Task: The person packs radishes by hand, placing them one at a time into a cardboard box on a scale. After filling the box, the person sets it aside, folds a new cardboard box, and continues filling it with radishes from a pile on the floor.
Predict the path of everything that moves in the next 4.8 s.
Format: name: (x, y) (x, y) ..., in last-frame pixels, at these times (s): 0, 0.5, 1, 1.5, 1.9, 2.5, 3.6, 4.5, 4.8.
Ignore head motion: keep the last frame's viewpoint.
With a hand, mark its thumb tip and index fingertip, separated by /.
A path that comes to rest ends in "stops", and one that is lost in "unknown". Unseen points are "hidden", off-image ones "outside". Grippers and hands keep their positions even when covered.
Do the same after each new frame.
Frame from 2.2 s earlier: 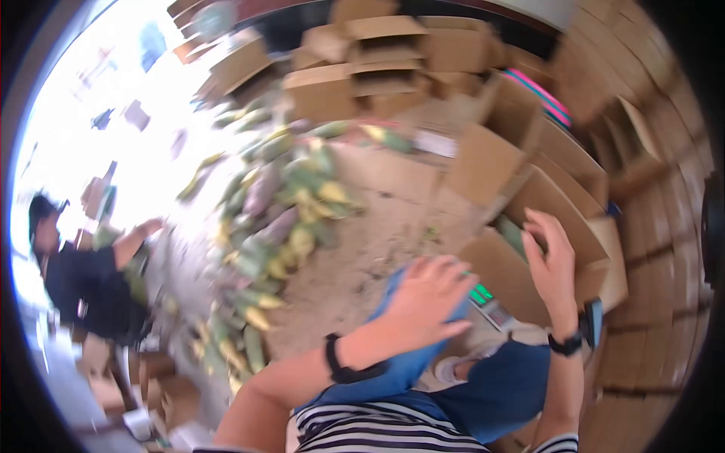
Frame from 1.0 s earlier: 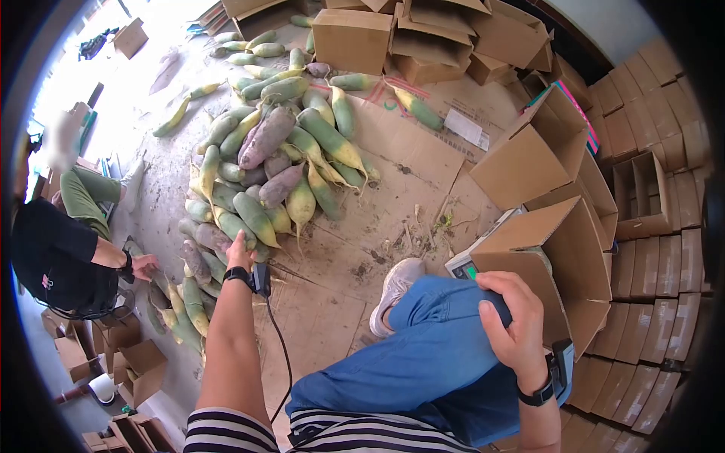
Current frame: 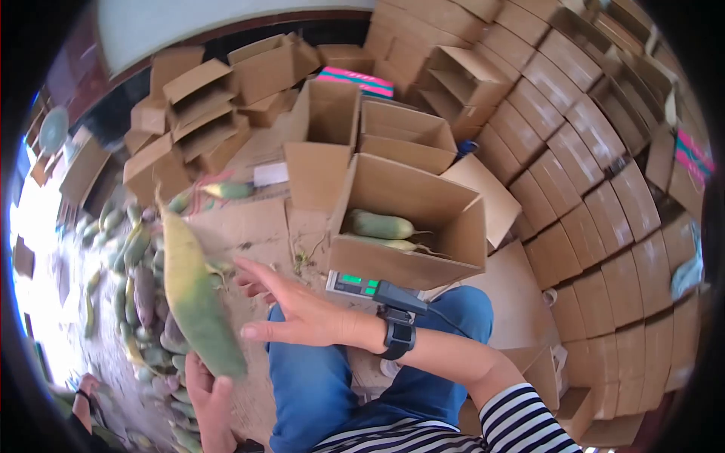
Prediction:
green and yellow radish: (198, 294) (397, 179) (424, 229) (424, 229) (422, 237) (402, 235) (397, 233) (412, 231) (412, 231)
green and yellow radish: (198, 367) (198, 367) (198, 367) (198, 367) (198, 367) (198, 367) (212, 362) (397, 200) (381, 202)
left hand: (229, 373)/(210, 342) (349, 355)/(333, 305) (349, 350)/(333, 303) (336, 356)/(319, 309) (337, 356)/(323, 310) (232, 361)/(228, 359) (205, 359)/(194, 363) (330, 340)/(306, 297) (328, 334)/(307, 293)
right hand: (246, 333)/(239, 270) (391, 212)/(400, 170) (408, 213)/(406, 194) (439, 204)/(436, 184) (421, 241)/(423, 229) (408, 255)/(406, 247) (385, 236)/(381, 227) (416, 219)/(411, 183) (402, 211)/(398, 194)

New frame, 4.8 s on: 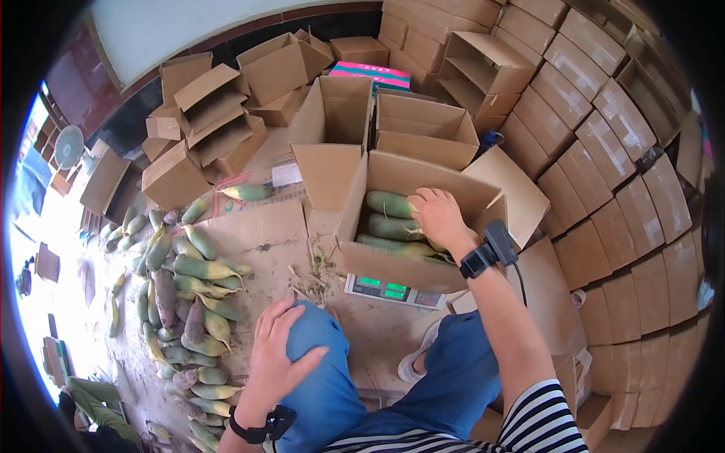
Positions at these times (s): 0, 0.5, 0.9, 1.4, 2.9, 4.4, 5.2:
green and yellow radish: (214, 391) (214, 391) (214, 391) (216, 390) (417, 216) hidden hidden
green and yellow radish: (212, 407) (212, 407) (212, 407) (212, 407) hidden (213, 406) (182, 361)
left hand: (323, 352)/(301, 310) (309, 357)/(285, 310) (262, 376)/(262, 379) (236, 383)/(241, 386) (338, 357)/(323, 316) (237, 406)/(242, 410) (174, 381)/(190, 391)
right hand: (415, 215)/(411, 196) (266, 340)/(243, 311) (266, 354)/(255, 336) (259, 360)/(244, 342) (444, 243)/(439, 200) (277, 358)/(260, 336) (269, 367)/(242, 329)

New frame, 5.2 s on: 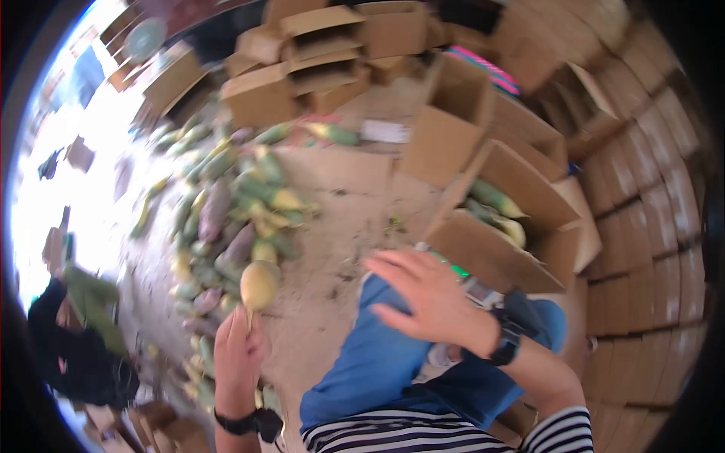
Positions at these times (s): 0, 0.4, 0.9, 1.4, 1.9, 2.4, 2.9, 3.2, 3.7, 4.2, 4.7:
green and yellow radish: (259, 284) (531, 225) (527, 208) (534, 219) (534, 219) (534, 219) (516, 196) (548, 221) (491, 237) (496, 232) (496, 232)
left hand: (235, 307)/(253, 323) (468, 255)/(484, 268) (440, 297)/(442, 258) (436, 291)/(438, 257) (443, 296)/(441, 262) (439, 301)/(438, 268) (462, 290)/(461, 261) (463, 291)/(461, 261) (470, 295)/(468, 269) (462, 293)/(461, 266) (454, 290)/(454, 261)
right hand: (383, 312)/(372, 262) (509, 231)/(542, 181) (526, 226)/(534, 198) (581, 273)/(587, 255) (547, 318)/(554, 306) (553, 303)/(557, 291) (512, 200)/(521, 195) (562, 209)/(562, 207) (540, 255)/(536, 255) (582, 261)/(582, 251) (557, 325)/(556, 313)

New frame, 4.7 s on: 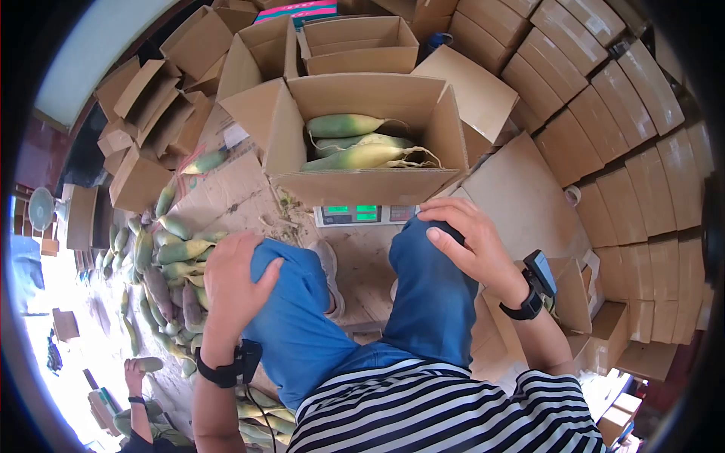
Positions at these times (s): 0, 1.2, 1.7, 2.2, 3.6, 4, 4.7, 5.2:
open cardboard box with radishes: (365, 142) (365, 142) (365, 142) (355, 141) (485, 191) (538, 314) (518, 303) (518, 303)
open cardboard box with radishes: hidden (544, 309) (511, 363) (503, 372) (526, 355) stops
left hand: (275, 265)/(257, 240) (330, 214)/(322, 187) (341, 173)/(329, 149) (268, 127)/(250, 119) (432, 156)/(416, 157) (520, 285)/(511, 285) (341, 231)/(326, 211) (298, 235)/(283, 218)
right hand: (433, 235)/(427, 218) (532, 362)/(536, 367) (514, 408)/(514, 406) (490, 425)/(493, 423) (568, 218)/(574, 234) (579, 337)/(581, 347) (573, 242)/(576, 233) (497, 131)/(498, 132)

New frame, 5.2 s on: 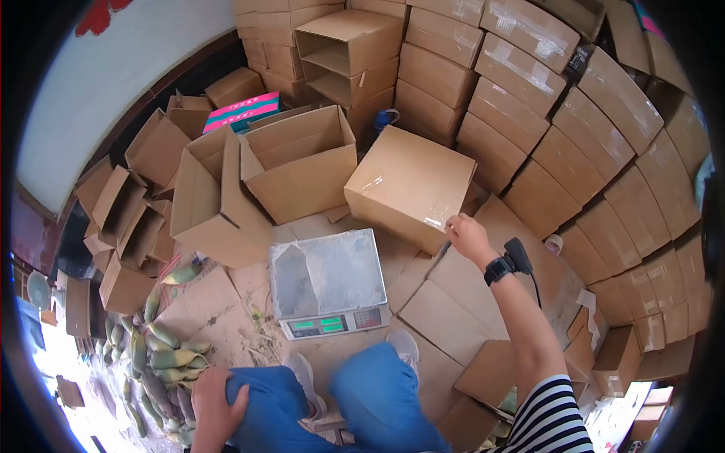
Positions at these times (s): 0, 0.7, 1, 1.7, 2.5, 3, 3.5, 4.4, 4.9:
taped brown cardboard box: (410, 187) (409, 188) (410, 194) (407, 197) (311, 259) (315, 253) stops
left hand: (244, 391)/(229, 378) (252, 342)/(244, 326) (254, 333)/(247, 319) (239, 381)/(226, 365) (214, 406)/(202, 397) (210, 409)/(198, 401) (191, 417)/(188, 403) (271, 419)/(261, 414) (270, 422)/(272, 423)
right hand: (448, 228)/(450, 228) (452, 158)/(466, 150) (454, 160)/(469, 159) (455, 204)/(483, 199) (349, 312)/(359, 298) (349, 403)/(345, 364) (368, 396)/(366, 380) (295, 365)/(289, 361) (291, 369)/(288, 363)

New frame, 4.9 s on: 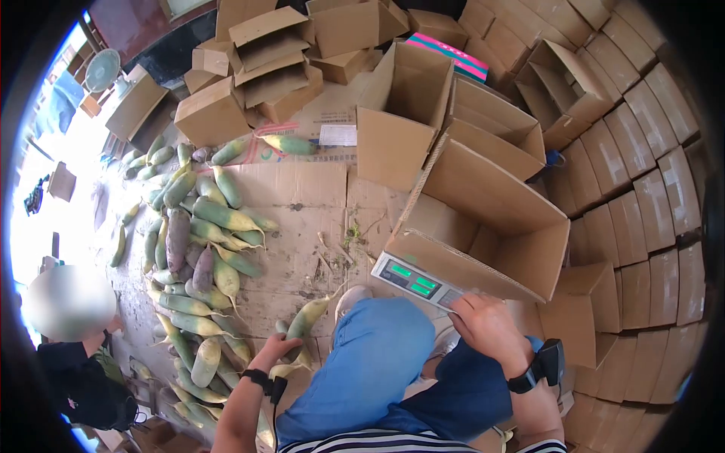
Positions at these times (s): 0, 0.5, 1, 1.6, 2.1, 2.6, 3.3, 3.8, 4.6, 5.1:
green and yellow radish: (306, 318) (370, 267) (514, 210) (482, 233) (460, 248) stops
long green radish: hidden hidden (250, 291) (267, 306) (268, 297) (284, 298) (286, 282) (530, 219) (507, 237) (510, 230)
left hand: (300, 342)/(294, 342) (348, 334)/(340, 289) (293, 307)/(278, 287) (271, 352)/(260, 342) (270, 328)/(252, 316) (288, 328)/(266, 316) (280, 323)/(262, 298) (475, 235)/(488, 195) (487, 228)/(488, 221) (319, 227)/(310, 215)
right hand: (454, 318)/(457, 311) (505, 316)/(535, 268) (543, 243)/(563, 223) (499, 227)/(501, 215) (452, 264)/(450, 250) (421, 298)/(424, 285) (435, 292)/(442, 284) (533, 248)/(541, 238) (520, 262)/(527, 261) (526, 253)/(529, 247)

